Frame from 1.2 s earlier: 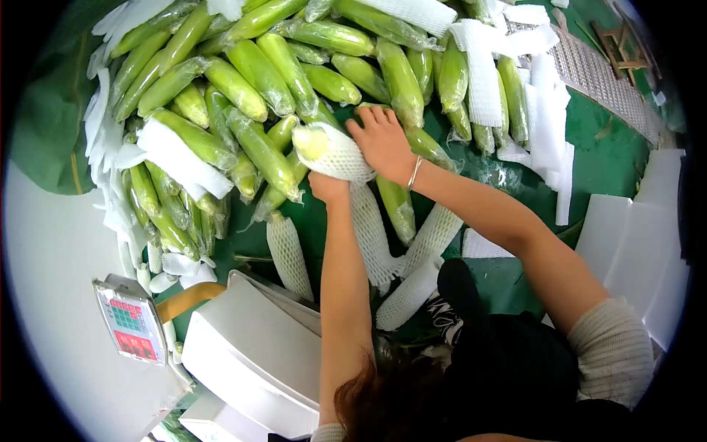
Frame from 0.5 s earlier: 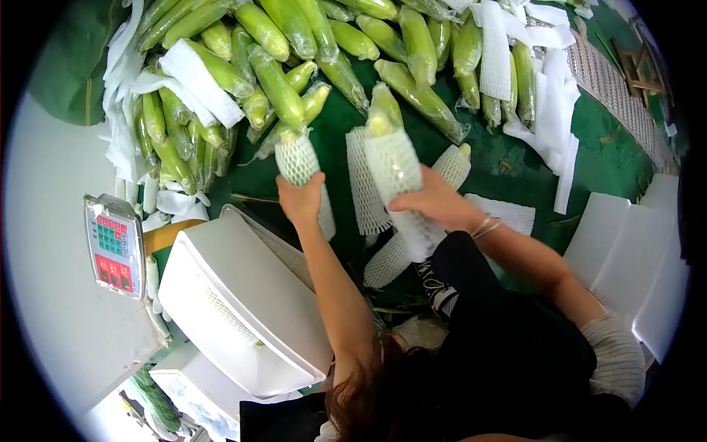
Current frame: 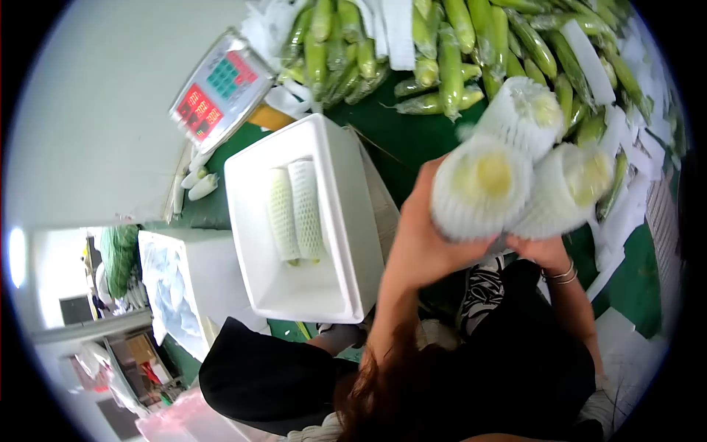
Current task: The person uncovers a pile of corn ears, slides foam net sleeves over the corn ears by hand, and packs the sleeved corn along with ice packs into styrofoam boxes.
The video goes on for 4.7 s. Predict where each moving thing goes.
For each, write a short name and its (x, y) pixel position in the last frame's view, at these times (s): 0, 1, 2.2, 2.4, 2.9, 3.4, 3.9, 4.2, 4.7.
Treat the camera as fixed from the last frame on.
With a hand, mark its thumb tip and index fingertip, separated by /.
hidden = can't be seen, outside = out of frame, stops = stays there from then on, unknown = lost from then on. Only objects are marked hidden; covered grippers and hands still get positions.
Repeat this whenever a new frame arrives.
corn ear in white foam net: (481, 190) (309, 201) stops
corn ear in white foam net: (521, 122) hidden (448, 297) (402, 337) (322, 305) (302, 291) (334, 277) stops
corn ear in white foam net: (561, 191) (457, 272) stops
left hand: (485, 238)/(455, 162) (276, 266)/(271, 239) (447, 334)/(442, 272) (345, 364)/(371, 310) (275, 289)/(254, 268) (271, 287)/(256, 272) (318, 300)/(316, 298) (251, 318)/(256, 311) (198, 265)/(188, 261)
right hand: (500, 238)/(503, 192) (455, 208)/(430, 184) (492, 285)/(435, 284) (435, 336)/(363, 331) (296, 339)/(310, 292) (306, 305)/(298, 276) (358, 283)/(337, 266) (314, 277)/(294, 245) (269, 268)/(253, 250)

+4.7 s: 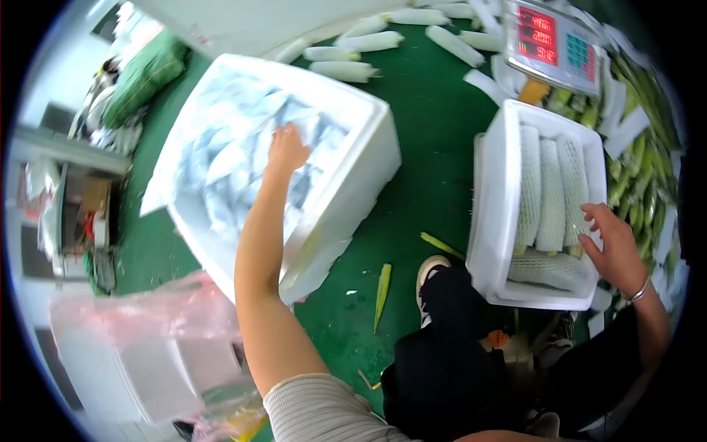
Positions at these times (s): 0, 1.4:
left hand: (305, 146)/(289, 132) (552, 277)/(568, 257)
right hand: (590, 239)/(590, 213) (577, 262)/(593, 226)

